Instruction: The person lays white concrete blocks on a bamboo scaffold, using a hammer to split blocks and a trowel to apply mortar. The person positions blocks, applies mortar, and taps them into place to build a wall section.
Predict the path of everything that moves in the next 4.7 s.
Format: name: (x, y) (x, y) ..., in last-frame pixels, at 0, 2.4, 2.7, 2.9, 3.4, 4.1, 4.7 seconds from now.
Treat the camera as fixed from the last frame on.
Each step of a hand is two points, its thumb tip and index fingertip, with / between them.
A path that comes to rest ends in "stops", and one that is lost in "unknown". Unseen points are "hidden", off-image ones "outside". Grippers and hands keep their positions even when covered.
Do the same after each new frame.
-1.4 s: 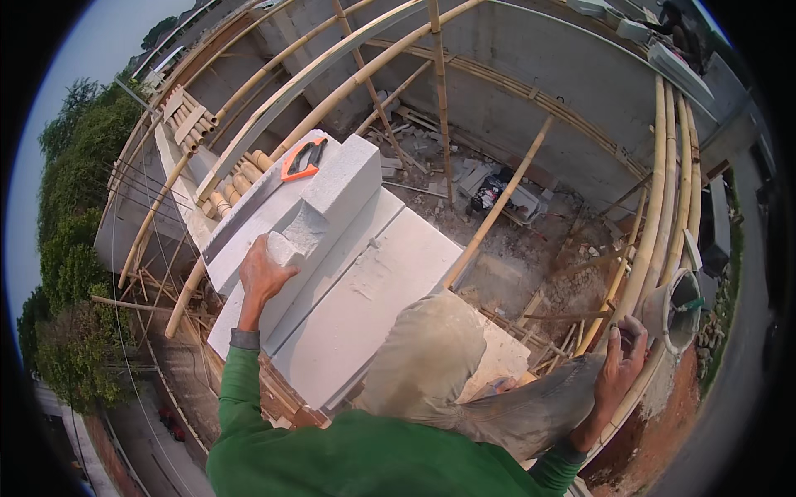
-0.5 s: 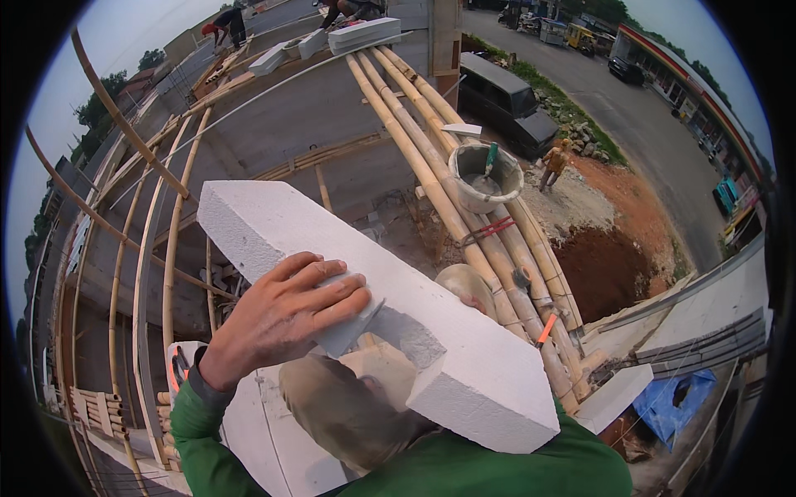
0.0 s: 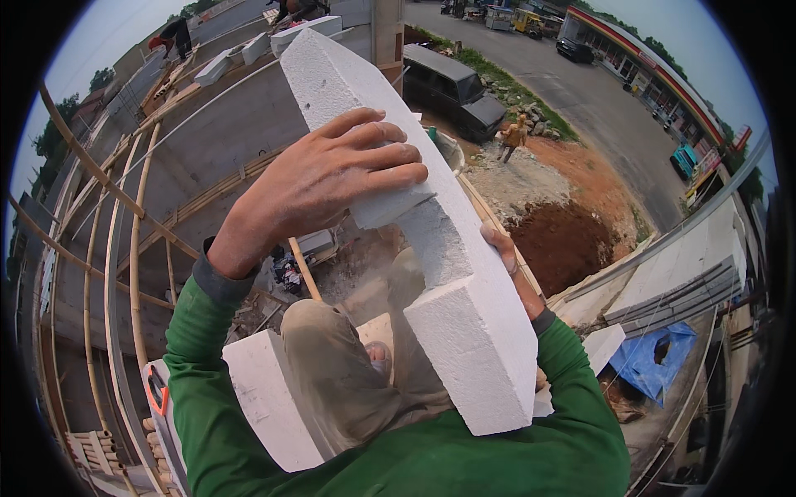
notched white concrete block: (423, 230) hidden hidden hidden (611, 450) (584, 411) (577, 405)
left hand: (360, 196)/(432, 175) (558, 187)/(560, 197) (552, 201)/(548, 207) (558, 181)/(554, 182) (486, 179)/(482, 183) (474, 214)/(472, 230) (483, 216)/(478, 232)

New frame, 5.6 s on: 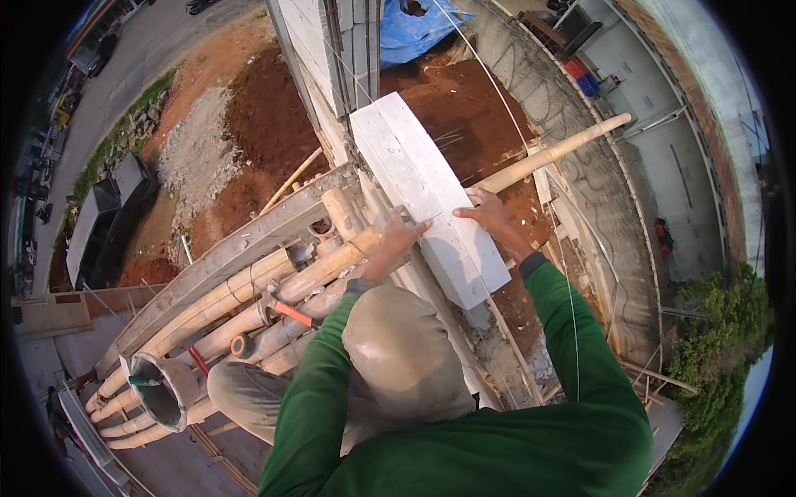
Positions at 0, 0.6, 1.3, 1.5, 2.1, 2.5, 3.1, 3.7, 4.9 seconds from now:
notched white concrete block: (448, 186) (450, 190) (438, 172) (447, 182) (450, 185) (445, 188) (447, 184) (450, 186) (453, 192)
orange-handled claw hammer: (296, 314) (296, 314) (296, 314) (296, 314) (299, 312) (295, 303) (540, 239) (487, 156) (529, 302)
left hand: (428, 223)/(399, 207) (456, 229)/(452, 198) (472, 230)/(456, 195) (472, 230)/(457, 196) (470, 230)/(455, 196) (471, 232)/(453, 197) stops
right hand: (457, 212)/(463, 194) (458, 210)/(464, 199) outside unknown

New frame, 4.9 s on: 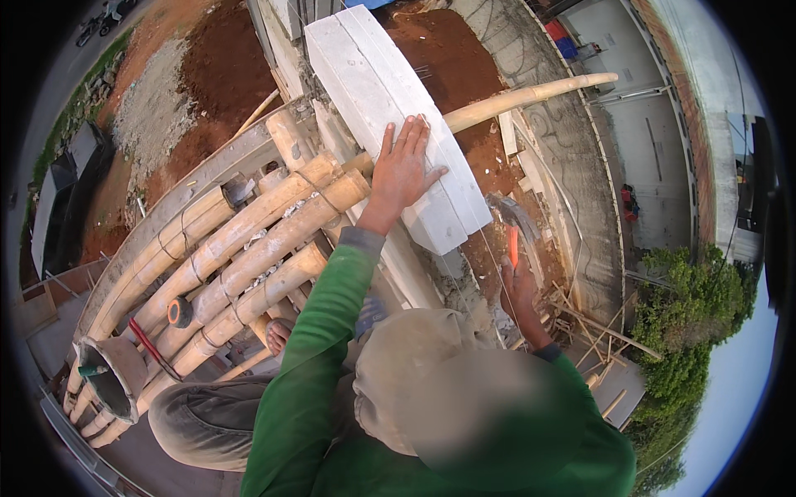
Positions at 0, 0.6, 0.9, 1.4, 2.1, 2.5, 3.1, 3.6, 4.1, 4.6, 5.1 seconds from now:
orange-handled claw hammer: (512, 248) (508, 208) (478, 124) (498, 207) (511, 188) (442, 77) (403, 43) (420, 77) (454, 124) (500, 182) (479, 190)
right hand: (500, 261)/(504, 264) (502, 230)/(497, 235) (481, 147)/(480, 156) (496, 228)/(498, 238) (507, 210)/(502, 224) (446, 99)/(453, 107) (408, 58)/(416, 73) (424, 95)/(436, 104) (457, 142)/(466, 153) (498, 199)/(502, 214) (481, 210)/(483, 223)

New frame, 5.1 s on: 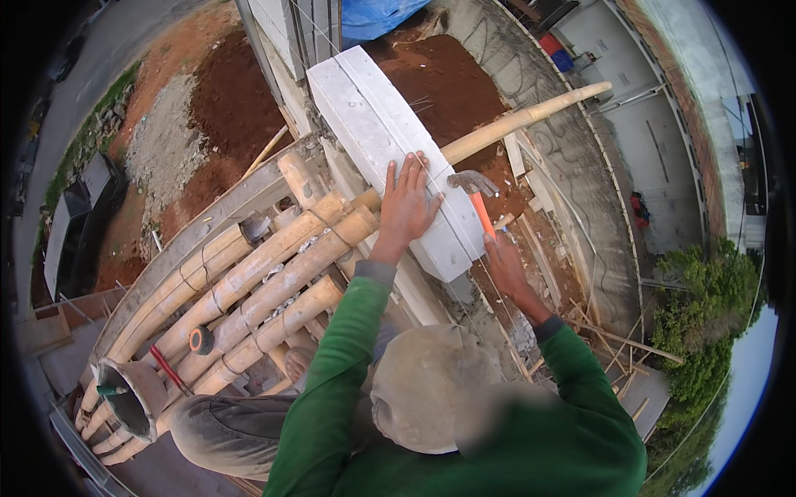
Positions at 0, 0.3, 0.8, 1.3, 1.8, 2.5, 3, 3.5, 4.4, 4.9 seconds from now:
notched white concrete block: (417, 150) (418, 151) (420, 153) (417, 152) (435, 161) (428, 172) (431, 170) (427, 167) (427, 174) (428, 178)
orange-handled claw hammer: (483, 216) (495, 214) (496, 247) (496, 230) (494, 240) (483, 239) (494, 227) (472, 220) (470, 222) (494, 215)
right hand: (485, 236)/(488, 248) (499, 234)/(496, 251) (498, 252)/(505, 266) (499, 238)/(505, 254) (491, 239)/(495, 253) (484, 246)/(488, 267) (493, 234)/(485, 248) (473, 227)/(473, 244) (470, 228)/(476, 242) (477, 216)/(487, 215)

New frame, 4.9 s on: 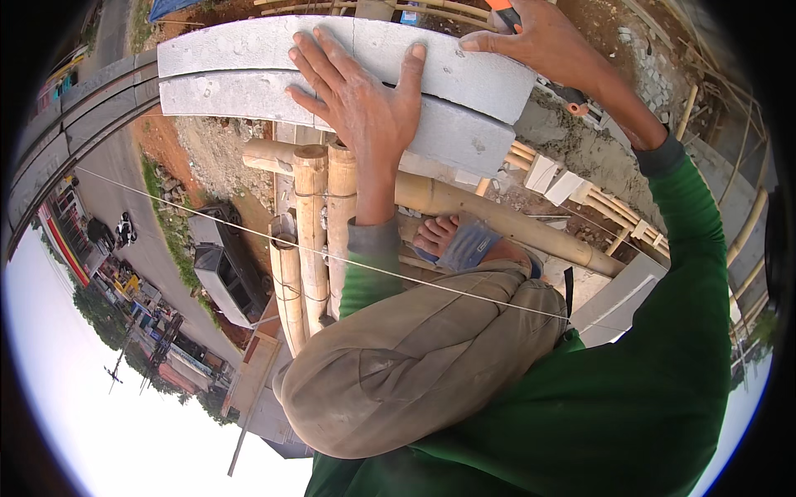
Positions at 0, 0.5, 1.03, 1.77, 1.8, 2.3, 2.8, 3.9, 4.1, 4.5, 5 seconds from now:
notched white concrete block: (358, 52) (352, 47) (350, 45) (264, 44) (262, 45) (255, 40) (248, 43) (421, 29) (349, 12) (266, 12) (247, 20)
orange-handled claw hammer: (507, 15) (460, 23) (457, 26) (448, 13) (452, 11) (447, 7) (431, 24) (533, 3) (553, 24) (352, 445) (471, 255)
broken white block piece: hidden hidden hidden (418, 52) (420, 50) (419, 53) (414, 72) (442, 86) stops
left hand: (425, 56)/(317, 37) (360, 55)/(321, 29) (321, 59)/(308, 25) (317, 32)/(309, 6) (316, 32)/(308, 8) (318, 22)/(310, 1) (325, 21)/(307, 1) (445, 33)/outside (442, 28)/outside (447, 35)/outside (440, 32)/outside
right hand: (481, 36)/(499, 20) (454, 90)/(463, 29) (449, 88)/(457, 32) (469, 85)/(476, 31) (472, 83)/(480, 28) (480, 91)/(491, 37) (458, 96)/(476, 54) (584, 4)/outside (661, 91)/(660, 52) (563, 342)/(602, 295) (516, 254)/(531, 237)

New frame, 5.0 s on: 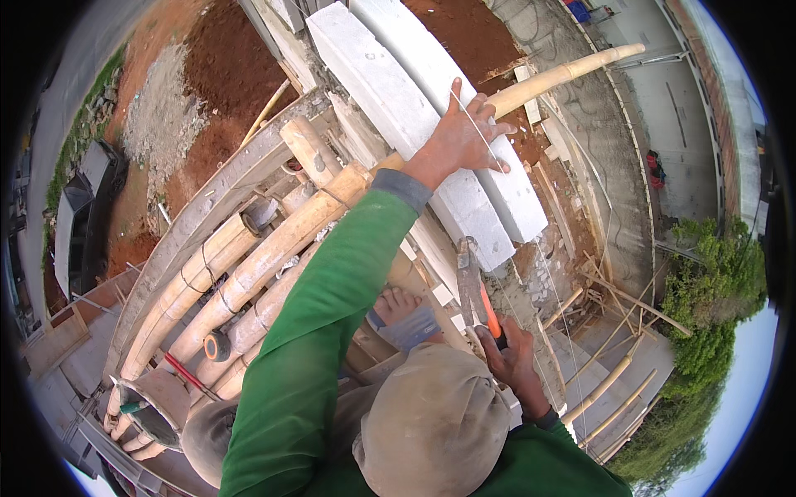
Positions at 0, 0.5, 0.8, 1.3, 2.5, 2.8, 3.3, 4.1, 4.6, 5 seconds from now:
notched white concrete block: (420, 52) (423, 61) (423, 54) (420, 46) (421, 54) (417, 55) (425, 60) (417, 40) (423, 36) (423, 45)
orange-handled claw hammer: (486, 306) (456, 267) (453, 265) (369, 258) (319, 268) stops
broken white block piece: (515, 196) (515, 196) (515, 196) (515, 196) (518, 193) (515, 181) (581, 171) (611, 74) (201, 283) (230, 295)
left hand: (505, 173)/(503, 129) (505, 166)/(500, 129) (506, 165)/(499, 131) (511, 159)/(501, 129) (503, 155)/(499, 127) (497, 147)/(496, 115) (481, 147)/(487, 115) (493, 132)/(499, 118) (504, 131)/(506, 117) (499, 144)/(504, 120)
right hand: (476, 332)/(489, 323) (456, 290)/(466, 281) (452, 291)/(463, 281) (409, 291)/(411, 274) (509, 198)/(533, 151) (500, 189)/(519, 153) (587, 182)/(605, 160) (704, 128)/(688, 78) (196, 217)/(215, 209) (228, 265)/(256, 251)

